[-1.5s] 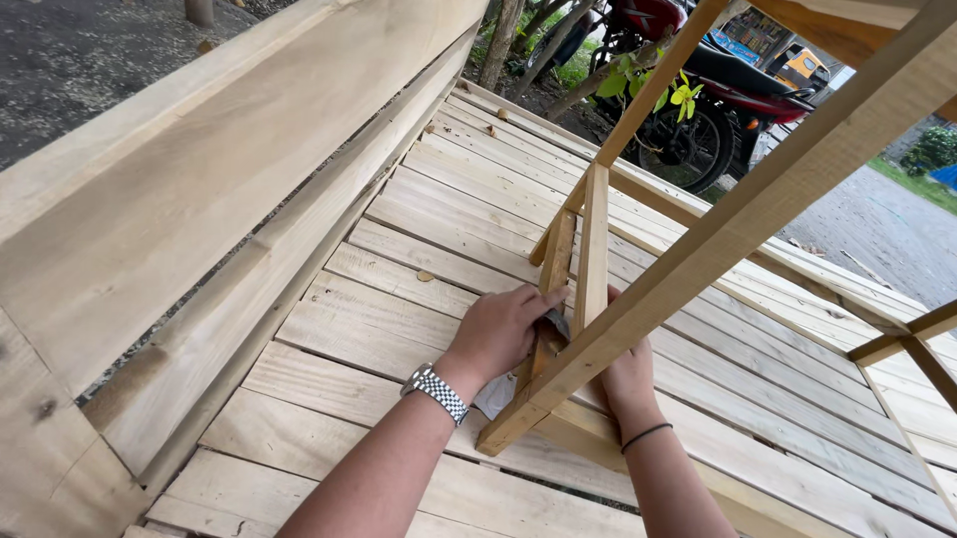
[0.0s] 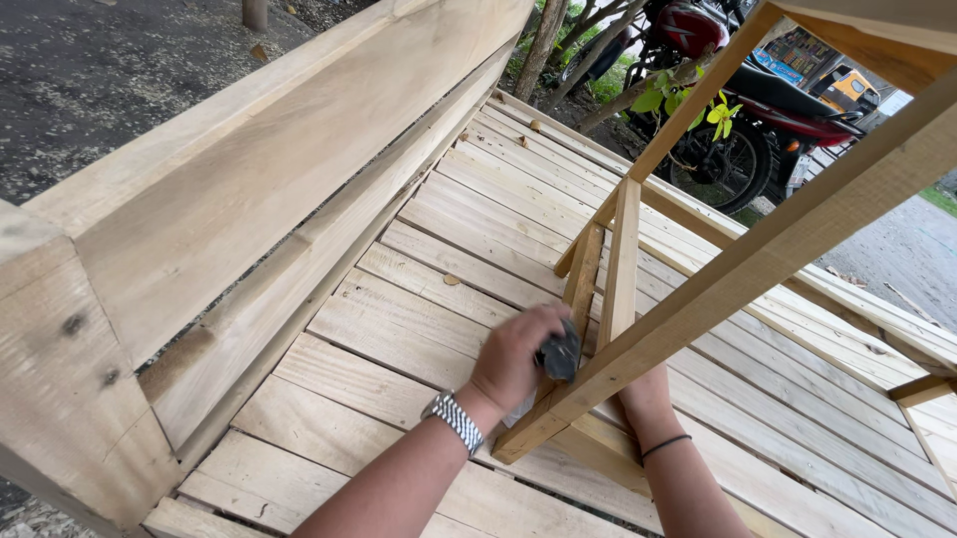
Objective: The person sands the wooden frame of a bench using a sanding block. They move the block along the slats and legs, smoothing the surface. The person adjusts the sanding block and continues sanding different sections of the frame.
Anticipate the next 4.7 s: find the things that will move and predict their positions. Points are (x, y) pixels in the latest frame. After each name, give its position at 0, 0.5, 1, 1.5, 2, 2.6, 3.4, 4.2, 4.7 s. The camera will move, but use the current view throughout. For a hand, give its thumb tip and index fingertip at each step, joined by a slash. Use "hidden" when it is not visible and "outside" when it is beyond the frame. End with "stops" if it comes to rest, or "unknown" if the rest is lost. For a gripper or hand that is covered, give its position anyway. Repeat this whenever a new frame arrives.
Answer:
dark gray sandpaper block: (558, 354) (570, 336) (577, 322) (580, 306) (575, 323) (579, 349) (575, 346) (580, 342) (581, 320)
left hand: (559, 336)/(562, 316) (537, 348)/(579, 348) (544, 326)/(586, 323) (556, 315)/(590, 314) (537, 342)/(582, 340) (536, 364)/(572, 370) (538, 368)/(584, 363) (544, 362)/(589, 359) (557, 346)/(590, 342)
right hand: (599, 342)/(609, 330) (612, 337)/(614, 321) (611, 339)/(624, 313) (622, 333)/(627, 313) (613, 330)/(630, 310) (611, 327)/(625, 306) (584, 340)/(613, 296) (584, 343)/(597, 300) (584, 350)/(617, 301)

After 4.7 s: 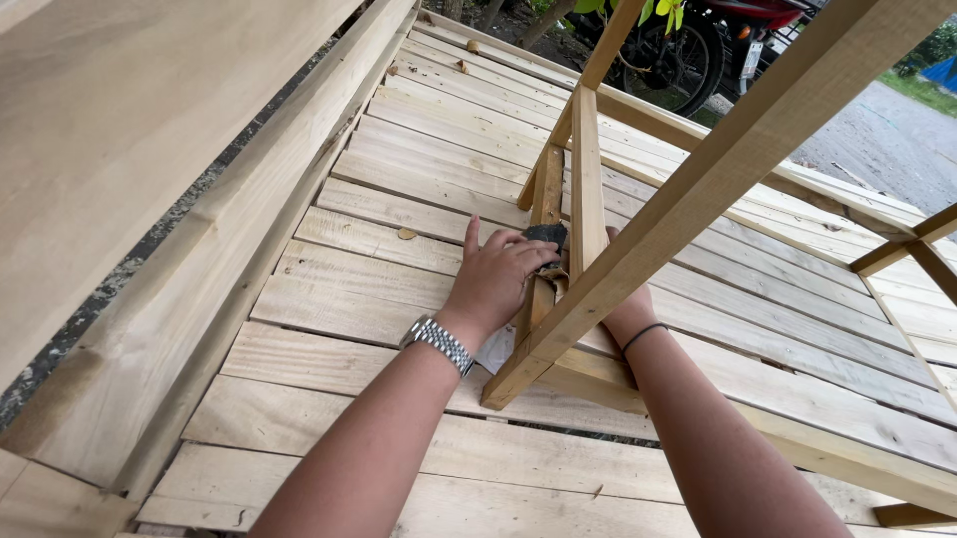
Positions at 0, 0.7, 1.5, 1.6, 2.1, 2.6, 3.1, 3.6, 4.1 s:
dark gray sandpaper block: (547, 244) (521, 309) (502, 265) (500, 285) (512, 312) (521, 275) (531, 267) (516, 345) (526, 310)
left hand: (526, 275)/(560, 265) (522, 319)/(530, 296) (508, 257)/(523, 281) (507, 286)/(522, 285) (502, 288)/(519, 258) (515, 292)/(524, 264) (524, 297)/(536, 262) (516, 359)/(533, 315) (523, 345)/(540, 298)
right hand: (556, 275)/(582, 218) (570, 264)/(587, 225) (564, 238)/(592, 223) (559, 243)/(582, 222) (553, 233)/(576, 228) stops

